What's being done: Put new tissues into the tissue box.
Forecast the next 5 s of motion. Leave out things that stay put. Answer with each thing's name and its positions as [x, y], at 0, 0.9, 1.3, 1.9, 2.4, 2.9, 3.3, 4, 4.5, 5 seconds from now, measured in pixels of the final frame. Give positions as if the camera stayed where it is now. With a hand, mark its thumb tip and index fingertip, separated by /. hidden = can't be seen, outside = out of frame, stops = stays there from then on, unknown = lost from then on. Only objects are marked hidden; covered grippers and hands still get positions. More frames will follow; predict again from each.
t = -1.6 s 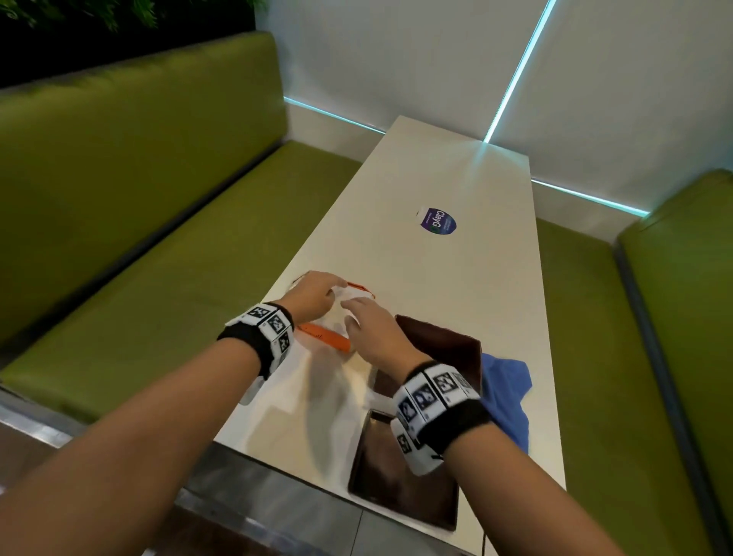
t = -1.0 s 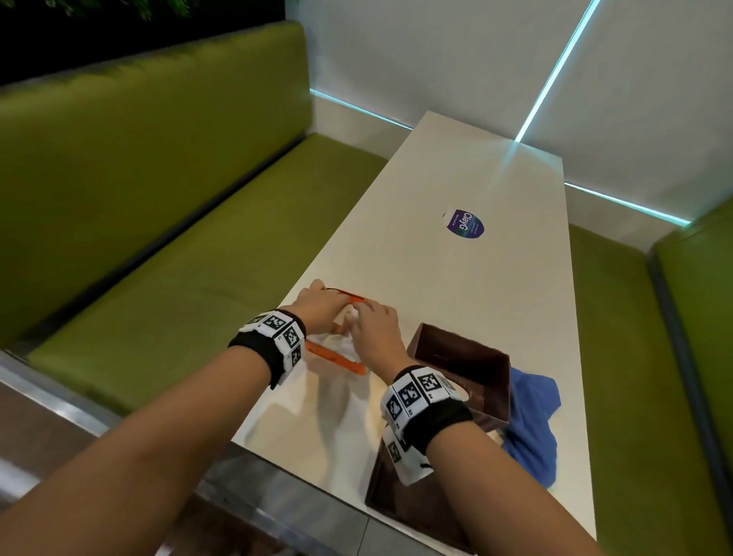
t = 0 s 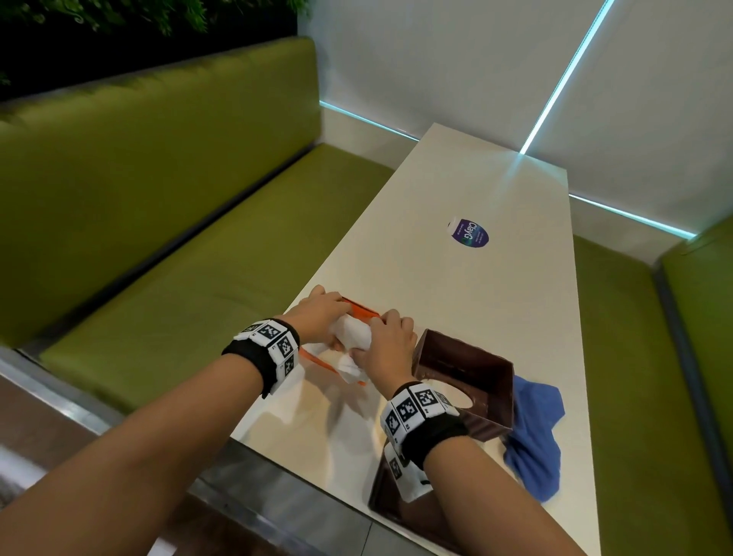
stack of white tissues: [353, 334] [394, 303] [437, 326] [469, 377] [468, 386] [458, 381] stops
orange plastic tissue wrapper: [336, 353] [349, 346] [349, 346] [349, 346] [349, 346] [349, 346] [357, 349] [355, 341] [350, 341] [345, 343]
left hand: [344, 348]/[347, 319] [379, 270]/[367, 244] [404, 292]/[393, 275] [445, 363]/[444, 352] [445, 368]/[443, 367] [442, 364]/[444, 357] [349, 309]/[364, 311] [336, 324]/[345, 316] [346, 335]/[363, 323] [343, 353]/[346, 347]
right hand: [353, 345]/[368, 328] [419, 305]/[429, 293] [463, 327]/[452, 328] [481, 380]/[483, 378] [483, 373]/[493, 358] [471, 389]/[465, 376] [414, 341]/[402, 326] [355, 368]/[355, 361] [354, 369]/[348, 364] [361, 362]/[358, 343]

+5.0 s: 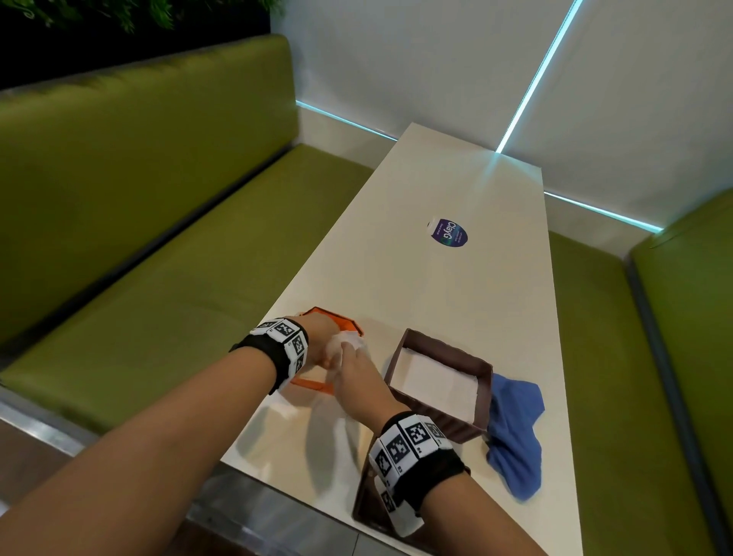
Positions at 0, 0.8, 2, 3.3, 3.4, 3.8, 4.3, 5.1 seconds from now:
stack of white tissues: [344, 346] [326, 362] [358, 318] [504, 401] [512, 405] [522, 420] [520, 429] [545, 388]
orange plastic tissue wrapper: [324, 350] [315, 372] [315, 353] stops
left hand: [323, 360]/[326, 353] [335, 387]/[336, 350] [343, 280]/[325, 249] [421, 336]/[394, 304] [416, 332]/[392, 302] [428, 352]/[395, 303] [416, 340]/[388, 306] [446, 299]/[434, 286]
right hand: [342, 369]/[338, 349] [332, 370]/[347, 350] [384, 299]/[385, 293] [512, 336]/[476, 342] [529, 338]/[477, 346] [488, 353]/[520, 340] [489, 356]/[488, 365] [551, 329]/[565, 319]

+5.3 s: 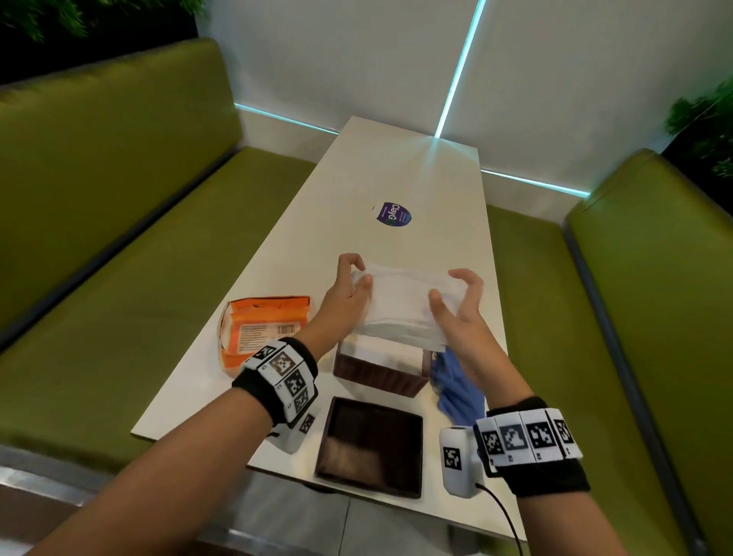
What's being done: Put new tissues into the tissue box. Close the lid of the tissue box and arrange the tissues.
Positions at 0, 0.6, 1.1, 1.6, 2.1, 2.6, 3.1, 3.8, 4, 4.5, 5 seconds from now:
dark brown flat box lid: [370, 446] [370, 446] [370, 446] [370, 446] [370, 446] [370, 446] [370, 446] [370, 446] [370, 446] [364, 454] [385, 339]
stack of white tissues: [407, 305] [391, 334] [391, 337] [388, 336] [388, 340] [386, 341] [388, 342] [385, 337] [382, 334] [382, 334] hidden
left hand: [366, 275]/[367, 270] [366, 330]/[373, 303] [367, 339]/[365, 312] [364, 344]/[365, 330] [355, 339]/[367, 332] [361, 344]/[379, 321] [353, 338]/[369, 323] [340, 334]/[363, 317] [369, 361]/[384, 342] [304, 515]/[318, 492] [354, 308]/[352, 288]
right hand: [435, 288]/[444, 274] [411, 345]/[423, 311] [402, 351]/[414, 319] [408, 355]/[408, 329] [406, 361]/[399, 324] [401, 340]/[396, 324] [409, 353]/[407, 347] [411, 347]/[406, 340] [409, 345]/[408, 322] [384, 554]/[393, 494] [432, 336]/[441, 320]

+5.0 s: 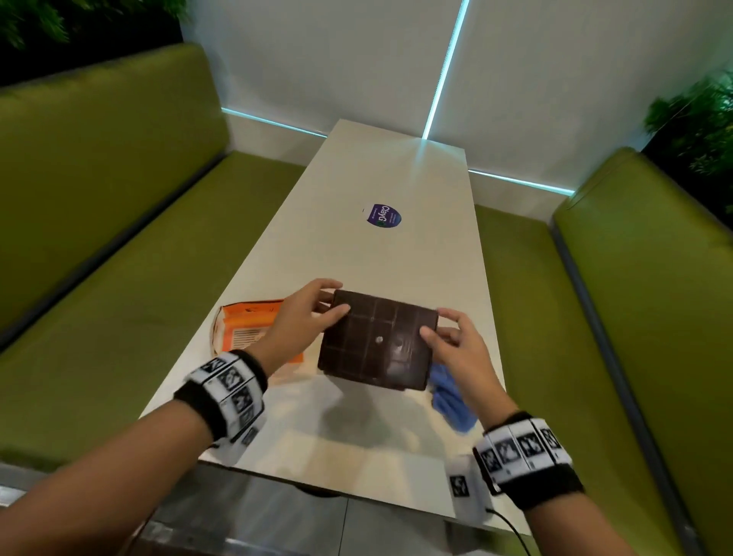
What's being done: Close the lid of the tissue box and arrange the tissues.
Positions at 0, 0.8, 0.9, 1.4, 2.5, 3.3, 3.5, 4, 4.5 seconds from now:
brown woven tissue box: [371, 379] [375, 358] [375, 360] [374, 353] [386, 341] [377, 352] [374, 346] [370, 339] [368, 338]
dark brown flat box lid: [378, 339] [380, 329] [380, 330] [376, 331] [387, 378] hidden hidden hidden hidden
left hand: [346, 309]/[344, 290] [353, 305]/[345, 291] [353, 306]/[343, 289] [348, 302]/[344, 326] [368, 369]/[343, 292] [350, 358]/[344, 321] [343, 348]/[345, 319] [337, 350]/[339, 319] [319, 374]/[329, 347]
right hand: [424, 334]/[432, 318] [406, 316]/[420, 305] [404, 318]/[413, 313] [404, 313]/[397, 343] [447, 323]/[413, 340] [411, 349]/[404, 330] [408, 348]/[403, 330] [399, 344]/[405, 327] [407, 335]/[423, 320]

